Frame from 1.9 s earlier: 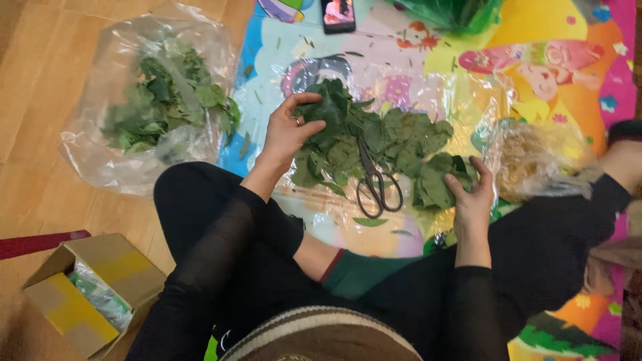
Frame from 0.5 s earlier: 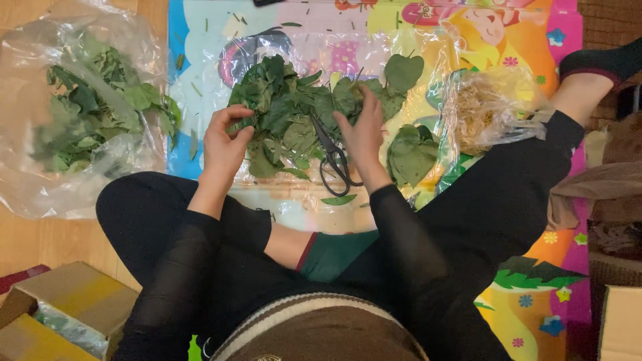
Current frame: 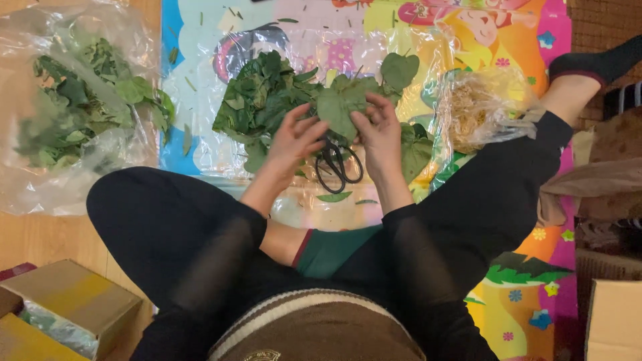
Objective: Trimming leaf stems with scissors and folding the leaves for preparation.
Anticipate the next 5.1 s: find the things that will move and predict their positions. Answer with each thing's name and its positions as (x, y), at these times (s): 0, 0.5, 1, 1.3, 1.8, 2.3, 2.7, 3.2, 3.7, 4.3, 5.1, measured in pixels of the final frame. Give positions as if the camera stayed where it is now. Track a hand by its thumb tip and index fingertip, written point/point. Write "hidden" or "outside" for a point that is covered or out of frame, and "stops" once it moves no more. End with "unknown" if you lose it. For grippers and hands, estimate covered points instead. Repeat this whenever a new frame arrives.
black scissors: (334, 160) (334, 160) (334, 160) (334, 160) (334, 160) (317, 155) (316, 161) (331, 142) (355, 131) (332, 126) (333, 117)
stack of green leaves: (413, 150) (413, 150) (416, 155) (420, 159) (396, 156) stops
green leaf: (341, 105) (360, 147) (403, 155) (410, 158) hidden hidden hidden hidden hidden hidden hidden
left hand: (324, 123)/(305, 106) (359, 170)/(348, 131) (362, 178)/(356, 146) (319, 149)/(311, 119) (218, 115)/(197, 93) (253, 137)/(244, 119) (254, 140)/(251, 129) (255, 133)/(250, 124) (256, 131)/(253, 125) (241, 112)/(242, 110) (269, 127)/(269, 125)
right hand: (356, 113)/(369, 97) (372, 142)/(390, 120) (416, 152)/(434, 139) (423, 156)/(443, 145) (419, 150)/(442, 136) (317, 172)/(329, 146) (315, 177)/(330, 145) (339, 157)/(352, 135) (352, 140)/(369, 130) (333, 142)/(342, 128) (294, 142)/(308, 114)

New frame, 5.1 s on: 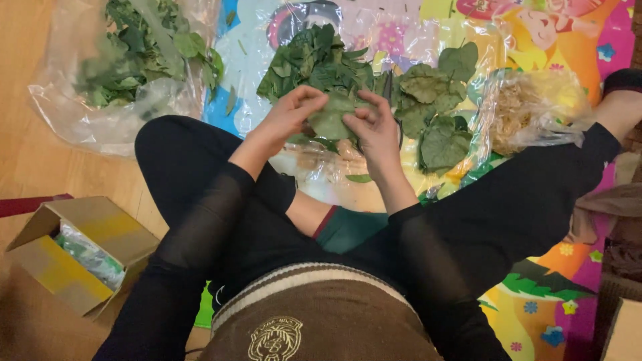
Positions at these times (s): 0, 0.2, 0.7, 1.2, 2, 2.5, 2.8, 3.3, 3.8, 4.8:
black scissors: (389, 100) (389, 100) (384, 120) (384, 134) (380, 122) (378, 128) (380, 121) (400, 101) stops
green leaf: (333, 116) (333, 114) (340, 117) (429, 102) (430, 112) stops
green leaf: hidden hidden hidden hidden hidden hidden (321, 69) (339, 110) stops
left hand: (324, 99)/(322, 98) (330, 116)/(318, 102) (329, 121)/(325, 112) (407, 92)/(401, 79) (284, 91)/(279, 71) (305, 84)/(292, 81) (303, 81)/(296, 83) (325, 102)/(320, 97) (329, 101)/(317, 89) (318, 91)/(306, 88)
right hand: (345, 119)/(363, 94) (346, 118)/(362, 99) (372, 147)/(389, 124) (377, 146)/(392, 123) (370, 145)/(386, 122) (365, 156)/(379, 132) (363, 123)/(381, 109) (344, 106)/(367, 76) (343, 109)/(363, 83) (329, 138)/(351, 93)

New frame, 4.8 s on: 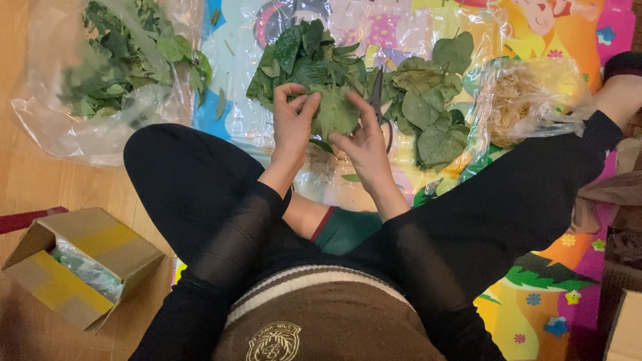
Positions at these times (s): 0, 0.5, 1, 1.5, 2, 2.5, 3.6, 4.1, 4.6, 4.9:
black scissors: (378, 110) (378, 110) (378, 110) (378, 110) (378, 110) (378, 110) (378, 110) (378, 110) (385, 128) (410, 136)
green leaf: (333, 110) (339, 111) (342, 107) (344, 118) (343, 119) (350, 105) (348, 105) (353, 89) (347, 84) (348, 86)
left hand: (314, 92)/(303, 89) (336, 134)/(316, 113) (330, 128)/(323, 95) (337, 104)/(327, 90) (340, 106)/(330, 94) (335, 120)/(324, 103) (324, 109)/(322, 100) (341, 112)/(346, 89) (328, 92)/(348, 65) (328, 96)/(350, 72)
right hand: (327, 139)/(348, 92) (339, 124)/(350, 92) (338, 124)/(356, 81) (331, 131)/(341, 88) (350, 102)/(372, 79) (361, 83)/(383, 58) (364, 71)/(392, 45) (382, 85)/(388, 80) (371, 141)/(389, 118) (372, 136)/(380, 129)

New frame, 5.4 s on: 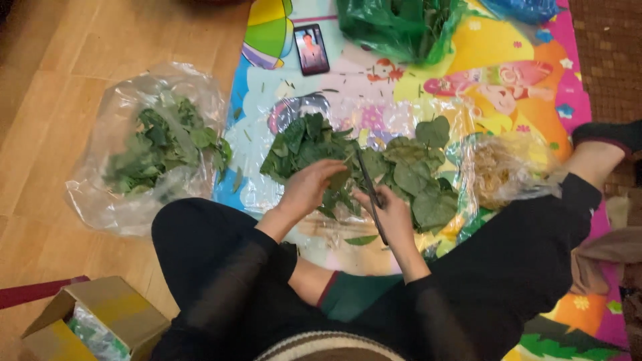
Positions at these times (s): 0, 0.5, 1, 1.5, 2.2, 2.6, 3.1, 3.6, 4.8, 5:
black scissors: (372, 197) (364, 195) (351, 185) (355, 187) (360, 186) (370, 183) (367, 191) stops
stack of green leaves: (434, 205) (434, 205) (434, 205) (434, 205) (434, 205) (434, 205) (434, 205) (425, 203) (415, 201) (417, 202)
green leaf: (339, 175) (334, 134) (336, 138) (340, 144) (346, 156) (338, 158) (332, 182) (344, 176) (351, 216) (356, 218)
left hand: (324, 184)/(345, 169) (334, 158)/(327, 124) (336, 161)/(328, 125) (342, 169)/(334, 132) (346, 182)/(340, 147) (339, 181)/(324, 146) (323, 161)/(341, 157) (333, 162)/(345, 160) (344, 191)/(374, 175) (355, 200)/(373, 177)
right hand: (355, 194)/(368, 202) (349, 190)/(353, 187) (336, 178)/(336, 184) (344, 173)/(340, 184) (353, 172)/(351, 188) (363, 200)/(377, 182) (422, 195)/(452, 173) (422, 196)/(450, 183) (412, 195)/(444, 167) (411, 196)/(441, 169)

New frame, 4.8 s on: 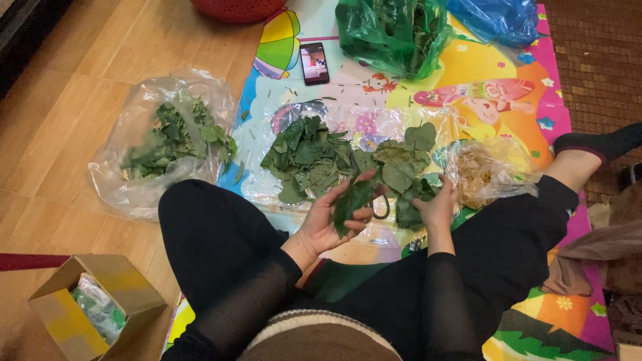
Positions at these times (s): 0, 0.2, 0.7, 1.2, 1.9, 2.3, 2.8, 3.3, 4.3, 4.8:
stack of green leaves: (415, 204) (417, 204) (416, 204) (437, 193) (351, 183) (349, 179) (352, 193) (353, 212) (405, 197) (402, 201)
green leaf: (352, 204) (357, 207) (355, 209) (337, 190) hidden hidden hidden hidden hidden hidden
left hand: (346, 181)/(373, 169) (356, 188)/(373, 171) (348, 192)/(360, 172) (346, 188)/(331, 164) (339, 171)/(338, 163) (332, 171)/(338, 157) (351, 202)/(345, 173) (355, 223)/(348, 186) (314, 185)/(312, 160) (282, 146)/(266, 146)
right hand: (414, 201)/(442, 175) (413, 202)/(440, 176) (411, 202)/(431, 178) (429, 188)/(459, 166) (336, 192)/(354, 144) (333, 184)/(348, 140) (342, 185)/(363, 143) (349, 210)/(361, 170) (408, 190)/(415, 166) (402, 184)/(415, 160)

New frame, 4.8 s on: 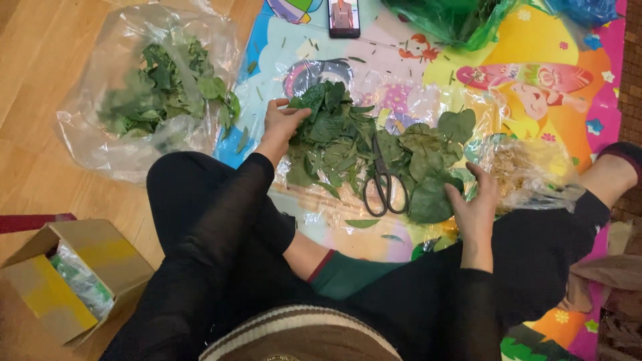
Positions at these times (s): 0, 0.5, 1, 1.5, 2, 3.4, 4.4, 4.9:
black scissors: (381, 180) (381, 180) (381, 180) (387, 175) (391, 171) (385, 189) (379, 189) (379, 189)
stack of green leaves: (434, 198) (446, 198) (446, 198) (446, 198) (446, 198) (446, 198) (462, 209) (464, 212)
round light green leaf: (309, 100) (328, 96) (366, 129) (368, 158) (354, 154) (389, 158) (464, 208) (464, 212)
left hand: (307, 109)/(287, 103) (320, 106)/(304, 100) (348, 147)/(360, 144) (365, 155)/(347, 140) (356, 151)/(345, 138) (384, 154)/(373, 140) (452, 210)/(444, 187) (351, 138)/(336, 114)
right hand: (446, 186)/(470, 162) (368, 180)/(373, 165) (382, 145)/(387, 132) (371, 159)/(392, 136) (386, 192)/(402, 169) (395, 195)/(399, 176) (491, 198)/(504, 186) (405, 196)/(409, 184)

